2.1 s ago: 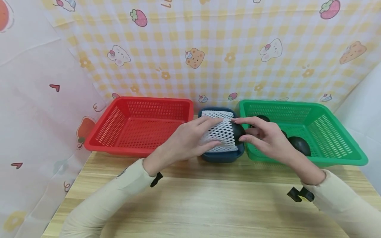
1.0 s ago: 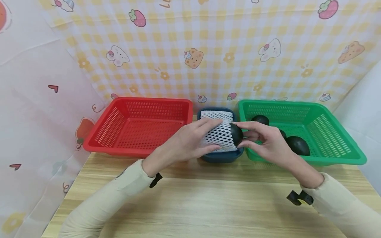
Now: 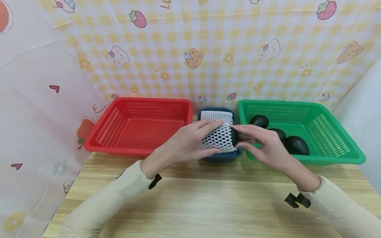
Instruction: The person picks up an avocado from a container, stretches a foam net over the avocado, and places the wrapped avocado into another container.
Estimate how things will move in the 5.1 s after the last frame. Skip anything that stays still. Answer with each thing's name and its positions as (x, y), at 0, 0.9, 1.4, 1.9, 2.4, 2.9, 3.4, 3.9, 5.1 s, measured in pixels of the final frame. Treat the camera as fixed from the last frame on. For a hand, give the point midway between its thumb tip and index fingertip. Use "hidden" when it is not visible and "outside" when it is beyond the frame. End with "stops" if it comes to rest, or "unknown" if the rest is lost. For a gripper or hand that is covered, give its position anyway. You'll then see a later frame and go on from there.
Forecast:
dark avocado: (222, 136) (216, 137) (215, 138) (212, 137) (212, 139) (213, 141) (214, 139) (212, 137) (208, 137)
left hand: (220, 140) (221, 140) (223, 141) (220, 141) (220, 143) (223, 146) (223, 142) (215, 138) (211, 137)
right hand: (235, 138) (229, 139) (227, 139) (228, 137) (228, 132) (214, 139) (219, 138) (221, 137) (222, 140)

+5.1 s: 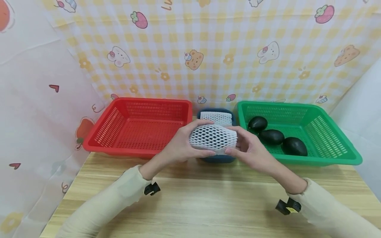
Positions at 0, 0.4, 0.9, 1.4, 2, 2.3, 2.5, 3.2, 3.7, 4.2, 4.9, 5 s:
dark avocado: (208, 138) (199, 133) (190, 130) (180, 128) (171, 126) (167, 125) (164, 125) (162, 128) (160, 138) (160, 140) (162, 143) (163, 144)
white foam net: (213, 138) (203, 135) (194, 131) (184, 129) (175, 126) (170, 126) (168, 126) (165, 128) (164, 139) (163, 141) (165, 143) (166, 143)
left hand: (211, 137) (202, 135) (192, 131) (183, 128) (171, 127) (168, 126) (165, 128) (163, 130) (161, 140) (161, 142) (165, 145) (166, 145)
right hand: (222, 140) (239, 140) (248, 152) (248, 154) stops

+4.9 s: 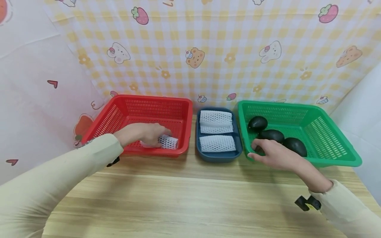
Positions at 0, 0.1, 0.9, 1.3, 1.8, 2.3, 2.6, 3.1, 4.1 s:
left hand: (165, 143) (165, 144) (182, 143) (209, 158) (213, 164) stops
right hand: (249, 156) (249, 156) (250, 156) (250, 156) (250, 156) (250, 156) (250, 157) (252, 158) (289, 140)

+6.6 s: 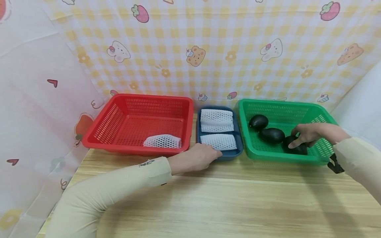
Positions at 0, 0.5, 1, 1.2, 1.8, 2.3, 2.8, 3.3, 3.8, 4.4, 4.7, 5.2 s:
dark avocado: (295, 145) (297, 143) (299, 141) (300, 140) (294, 126) (280, 127) (266, 137) (250, 158) (239, 179) (237, 184) stops

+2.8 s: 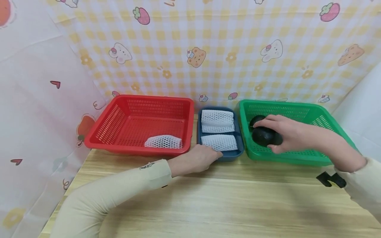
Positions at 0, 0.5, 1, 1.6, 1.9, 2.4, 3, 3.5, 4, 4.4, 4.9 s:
dark avocado: (267, 137) (250, 158) (239, 179) (238, 184) stops
white foam net: (219, 142) (219, 142) (219, 142) (219, 142) (219, 142) (219, 142) (219, 142) (219, 142) (219, 142) (228, 143) (228, 144)
left hand: (215, 163) (215, 163) (215, 162) (215, 163) (215, 163) (219, 162) (226, 151) (227, 144) (224, 140) stops
right hand: (260, 139) (244, 160) (234, 180) (232, 186) stops

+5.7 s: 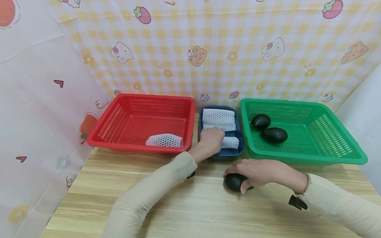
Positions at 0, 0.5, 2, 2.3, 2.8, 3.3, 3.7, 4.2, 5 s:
white foam net: (226, 142) (226, 138) (215, 150) (210, 147) (204, 141) (207, 138) (210, 137) (210, 144) (204, 141)
left hand: (220, 140) (221, 136) (212, 151) (209, 148) (203, 141) (207, 138) (211, 137) (208, 150) (185, 141)
right hand: (231, 184) (231, 185) (231, 182) (232, 175) (233, 154) (230, 145) (229, 149) (232, 147) (232, 151)

